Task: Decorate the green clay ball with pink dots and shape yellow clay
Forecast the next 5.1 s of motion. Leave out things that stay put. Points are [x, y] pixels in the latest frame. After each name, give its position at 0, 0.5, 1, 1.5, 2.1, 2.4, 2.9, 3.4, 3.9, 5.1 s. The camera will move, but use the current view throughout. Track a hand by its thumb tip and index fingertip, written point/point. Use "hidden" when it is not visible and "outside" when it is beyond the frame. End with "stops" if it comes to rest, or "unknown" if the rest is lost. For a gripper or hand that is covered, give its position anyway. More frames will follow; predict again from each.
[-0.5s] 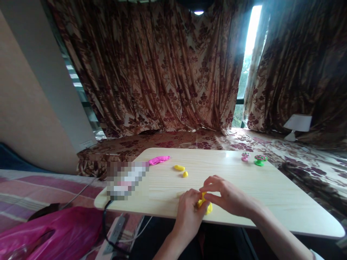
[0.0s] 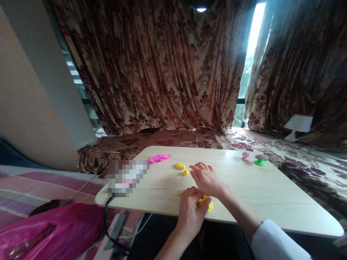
left hand: [209, 199]/[207, 203] [209, 198]/[208, 203] [208, 202]/[207, 204] [208, 201]/[207, 204] [205, 206]/[206, 197] [205, 202]/[207, 201] [206, 203]/[208, 198] [208, 204]/[208, 204] [208, 205]/[209, 204] [207, 208]/[210, 197]
right hand: [192, 172]/[189, 168] [194, 174]/[191, 170] [193, 169]/[190, 165] [195, 174]/[191, 171] [211, 202]/[204, 186] [206, 199]/[200, 194] [210, 199]/[207, 193] [209, 198]/[206, 193] [210, 201]/[206, 191] [217, 197]/[209, 188]

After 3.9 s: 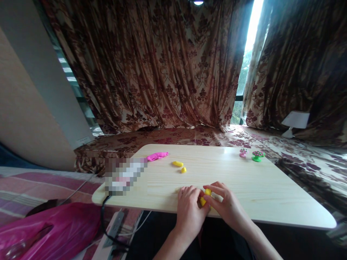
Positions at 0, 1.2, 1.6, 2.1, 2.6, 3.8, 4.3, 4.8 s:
left hand: [205, 201]/[206, 200] [204, 204]/[206, 193] stops
right hand: [207, 197]/[203, 187] [213, 193]/[206, 184] [212, 191]/[206, 183] [226, 214]/[210, 200] [233, 216]/[211, 199] [215, 194]/[211, 186] [209, 190]/[208, 194] [210, 188]/[206, 183]

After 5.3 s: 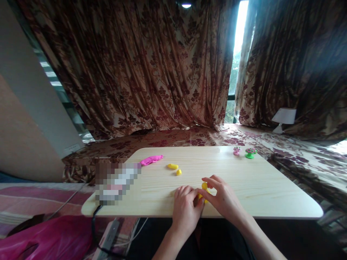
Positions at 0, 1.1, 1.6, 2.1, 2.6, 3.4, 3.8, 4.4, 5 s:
left hand: [203, 198]/[203, 198] [202, 199]/[204, 191] [204, 196]/[203, 189] [204, 193]/[203, 189] [205, 195]/[204, 191] [204, 195]/[205, 193] [204, 196]/[206, 193] [205, 197]/[206, 189] [204, 198]/[207, 192]

